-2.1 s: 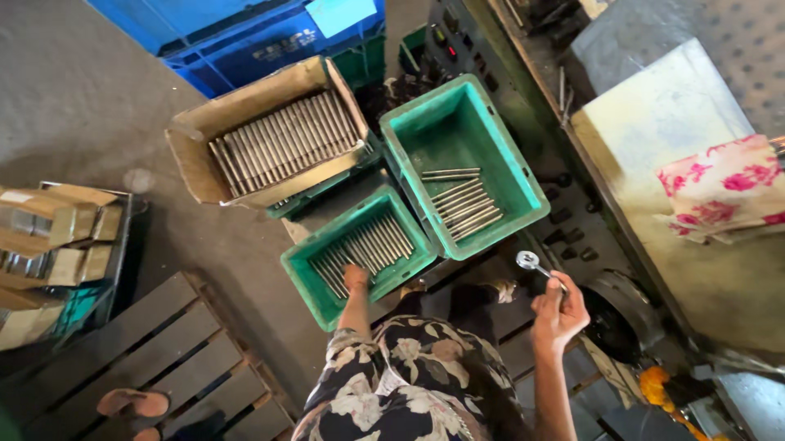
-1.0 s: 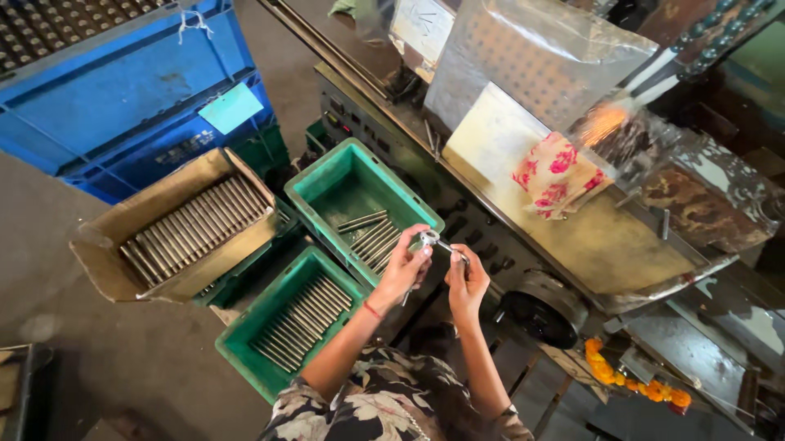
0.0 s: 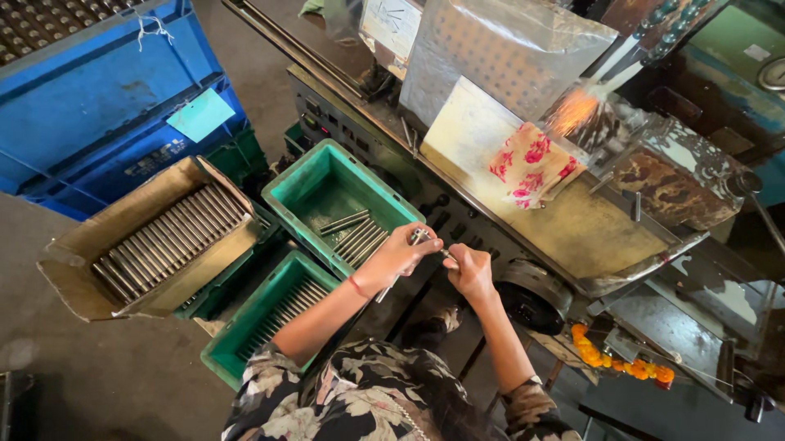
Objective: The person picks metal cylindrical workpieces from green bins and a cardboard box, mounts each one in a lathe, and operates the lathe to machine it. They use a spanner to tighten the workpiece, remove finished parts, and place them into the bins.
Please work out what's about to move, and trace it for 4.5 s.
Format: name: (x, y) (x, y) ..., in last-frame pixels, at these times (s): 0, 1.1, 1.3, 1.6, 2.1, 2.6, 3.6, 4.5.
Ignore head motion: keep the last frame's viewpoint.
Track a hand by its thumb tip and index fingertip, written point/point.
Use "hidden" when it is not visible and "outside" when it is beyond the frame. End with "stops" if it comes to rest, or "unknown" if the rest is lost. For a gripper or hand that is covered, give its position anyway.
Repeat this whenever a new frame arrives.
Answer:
small steel spanner key: (449, 256) (471, 279) (471, 279) (470, 288) (552, 298) hidden hidden hidden
ring-shaped steel lathe dog: (420, 236) (444, 248) (443, 248) (448, 252) (457, 216) (535, 161) hidden (525, 127)
ring-shaped steel lathe dog: hidden hidden hidden hidden hidden hidden (504, 128) (534, 133)
cylindrical steel rod: (397, 269) (424, 283) (421, 283) (429, 281) (443, 242) (538, 186) (527, 169) (551, 142)
cylindrical steel rod: hidden hidden hidden hidden hidden hidden (528, 146) (547, 158)
long steel tailstock lever: (767, 220) (767, 220) (767, 220) (767, 220) (767, 220) (767, 220) (730, 311) (729, 321)
left hand: (439, 244)/(433, 243) (458, 256)/(451, 256) (459, 253)/(450, 255) (463, 258)/(456, 259) (467, 220)/(463, 222) (550, 154)/(538, 159) (533, 138)/(522, 130) (554, 134)/(537, 127)
right hand: (441, 257)/(451, 251) (461, 288)/(467, 302) (459, 282)/(464, 304) (459, 292)/(467, 306) (527, 278)/(547, 265) (648, 279)/(646, 274) (768, 366)/(753, 390) (775, 375)/(761, 394)

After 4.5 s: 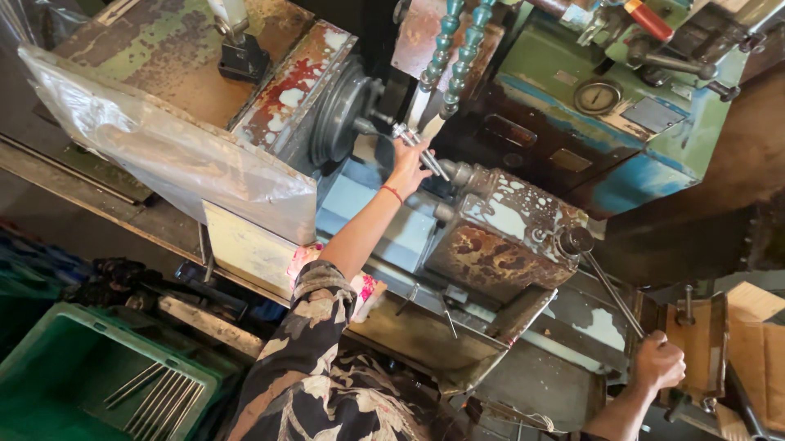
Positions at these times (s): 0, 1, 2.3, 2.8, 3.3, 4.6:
small steel spanner key: hidden hidden hidden hidden (277, 275) (359, 315)
ring-shaped steel lathe dog: (401, 132) (376, 139) (387, 107) hidden hidden hidden
ring-shaped steel lathe dog: (412, 137) (386, 135) (336, 209) (262, 270) (241, 300) (328, 310)
cylindrical steel rod: (421, 154) (400, 150) (416, 126) (416, 126) hidden hidden
cylindrical steel rod: (430, 160) (412, 149) (329, 219) (251, 284) (223, 320) (245, 344)
long steel tailstock lever: (616, 298) (610, 302) (612, 314) stops
left hand: (431, 136)/(414, 129) (408, 130)/(385, 120) (353, 211)/(351, 218) (278, 258)/(275, 272) (259, 280)/(245, 297) (180, 363)/(190, 347)
right hand: (664, 328)/(657, 346) (648, 337)/(636, 350) (517, 364)/(516, 372) (316, 276)/(309, 280) (275, 271)/(268, 280) (357, 316)/(357, 308)

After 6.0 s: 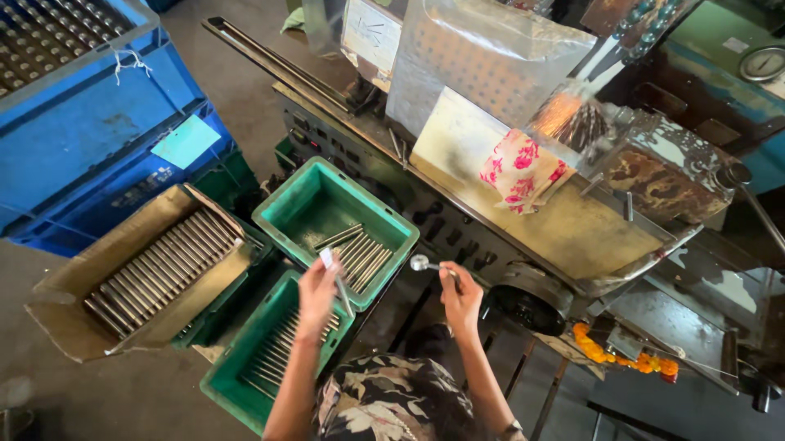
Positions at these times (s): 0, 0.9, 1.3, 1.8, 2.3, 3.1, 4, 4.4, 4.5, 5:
small steel spanner key: (449, 272) (455, 279) (457, 272) (456, 273) (456, 283) (459, 303) (471, 305) hidden hidden hidden
ring-shaped steel lathe dog: (420, 262) (440, 270) (432, 256) (427, 258) (429, 270) (436, 272) (450, 279) (483, 232) (501, 213) hidden
cylindrical steel rod: (339, 285) (433, 273) (407, 290) (409, 293) (415, 301) (427, 283) (424, 311) (451, 258) (467, 237) (518, 169)
long steel tailstock lever: (763, 218) (763, 218) (763, 218) (763, 218) (763, 218) (763, 218) (763, 218) (763, 218) (763, 218) (739, 278)
left hand: (342, 270)/(344, 260) (447, 281)/(444, 264) (446, 259)/(440, 260) (444, 264)/(437, 263) (448, 275)/(439, 272) (453, 278)/(448, 275) (462, 280)/(457, 284) (494, 241)/(490, 242) (513, 217)/(510, 222) (531, 126)/(519, 130)
right hand: (443, 272)/(442, 266) (468, 268)/(456, 282) (456, 273)/(463, 265) (455, 278)/(460, 270) (456, 284)/(460, 277) (454, 304)/(465, 308) (464, 303)/(457, 323) (551, 282)/(552, 278) (630, 282)/(625, 273) (763, 322)/(755, 342)

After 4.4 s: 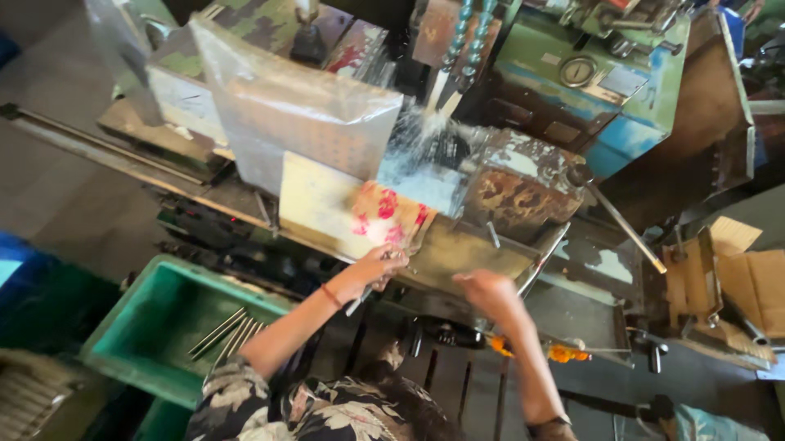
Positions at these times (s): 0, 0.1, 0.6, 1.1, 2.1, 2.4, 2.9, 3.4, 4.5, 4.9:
ring-shaped steel lathe dog: hidden hidden hidden hidden (397, 145) (409, 143) (390, 150) (385, 149) (346, 218) (278, 269)
ring-shaped steel lathe dog: (394, 254) (405, 231) hidden hidden hidden (398, 145) (379, 150) (372, 155) (397, 121) hidden
cylindrical steel rod: hidden hidden hidden hidden (413, 160) (430, 156) (414, 160) (411, 151) (342, 221) (266, 279)
cylindrical steel rod: (369, 288) (381, 261) (417, 178) (411, 186) (417, 179) (420, 159) (404, 162) (399, 157) (424, 124) (424, 124)
long steel tailstock lever: (626, 227) (626, 227) (607, 247) (605, 255) (608, 253) (609, 255) (608, 251) (608, 252) (618, 232) (618, 232)
left hand: (406, 260)/(403, 261) (418, 232)/(416, 236) (415, 139)/(405, 144) (409, 147)/(405, 150) (426, 148)/(412, 141) (431, 151)/(411, 138) (411, 152)/(391, 142) (406, 143)/(382, 138) (361, 218)/(360, 226) (295, 260)/(289, 269)
right hand: (467, 285)/(468, 280) (533, 265)/(527, 257) (641, 269)/(641, 286) (647, 286)/(641, 306) (659, 290)/(651, 313) (663, 295)/(650, 318) (664, 293)/(653, 312) (655, 295)/(649, 317) (550, 330)/(539, 329) (373, 290)/(369, 282)

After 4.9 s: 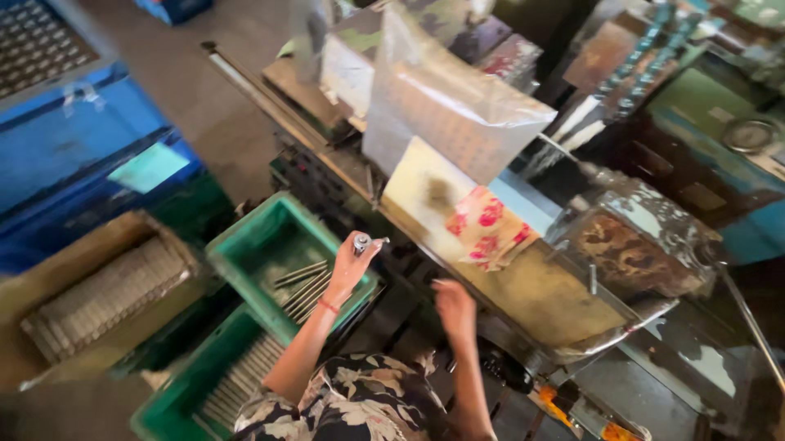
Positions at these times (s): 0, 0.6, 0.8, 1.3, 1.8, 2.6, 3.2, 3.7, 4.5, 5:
small steel spanner key: hidden (375, 259) (368, 251) (391, 247) (448, 268) (461, 320) (418, 283) (426, 286) (425, 287) (430, 293)
ring-shaped steel lathe dog: (362, 243) (342, 266) (335, 265) (360, 243) (421, 255) (435, 311) (387, 277) (397, 279) (394, 278) (400, 280)
cylindrical steel rod: (359, 246) (306, 286) (292, 289) (310, 299) (315, 321) (327, 312) stops
cylindrical steel rod: hidden hidden hidden hidden hidden hidden (333, 303) (387, 289) (379, 316) (384, 318)
left hand: (379, 240)/(371, 246) (361, 253)/(345, 266) (351, 244)/(339, 269) (367, 245)/(371, 246) (364, 288)/(367, 279) (279, 380)/(277, 385) (336, 287)/(344, 283) (405, 283)/(402, 267) (411, 274)/(403, 281) (418, 282)/(413, 283)
right hand: (438, 294)/(436, 285) (380, 252)/(373, 265) (373, 251)/(364, 257) (383, 241)/(383, 237) (448, 268)/(448, 262) (459, 322)/(460, 314) (414, 284)/(411, 278) (435, 289)/(427, 282) (429, 293)/(430, 287) (430, 294)/(433, 287)

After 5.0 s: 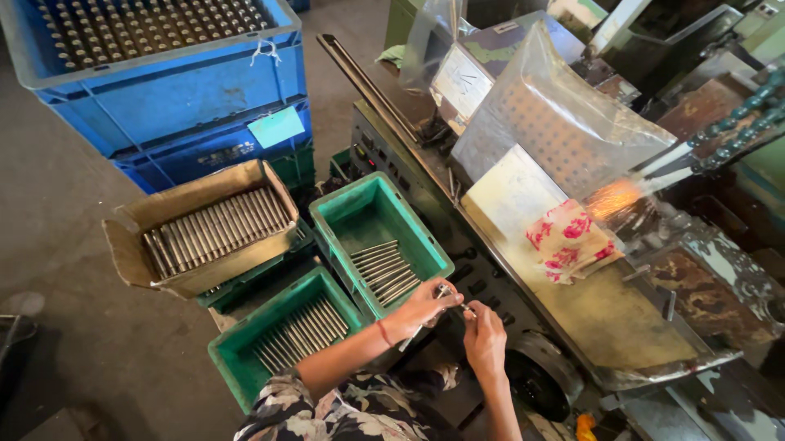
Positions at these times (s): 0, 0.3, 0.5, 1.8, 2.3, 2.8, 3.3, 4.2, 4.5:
small steel spanner key: (469, 310) (469, 315) (471, 323) (478, 330) (512, 340) (551, 350) hidden hidden hidden
ring-shaped steel lathe dog: (442, 290) (445, 295) (448, 302) (457, 298) (420, 287) (456, 267) (586, 228) hidden hidden
cylindrical steel rod: (420, 323) (425, 323) (427, 330) (424, 327) (397, 322) (430, 297) (577, 257) (550, 247) (558, 245)
long steel tailstock lever: hidden hidden hidden outside outside outside (774, 423) outside outside
left hand: (461, 295)/(454, 296) (466, 301)/(457, 298) (470, 312)/(460, 309) (475, 310)/(465, 310) (420, 280)/(411, 286) (464, 272)/(458, 271) (612, 231)/(596, 229) (579, 209)/(567, 203) (575, 213)/(564, 204)
right hand: (468, 310)/(472, 304) (470, 315)/(474, 308) (474, 324)/(478, 318) (480, 330)/(463, 347) outside (543, 346)/(519, 331) outside outside outside

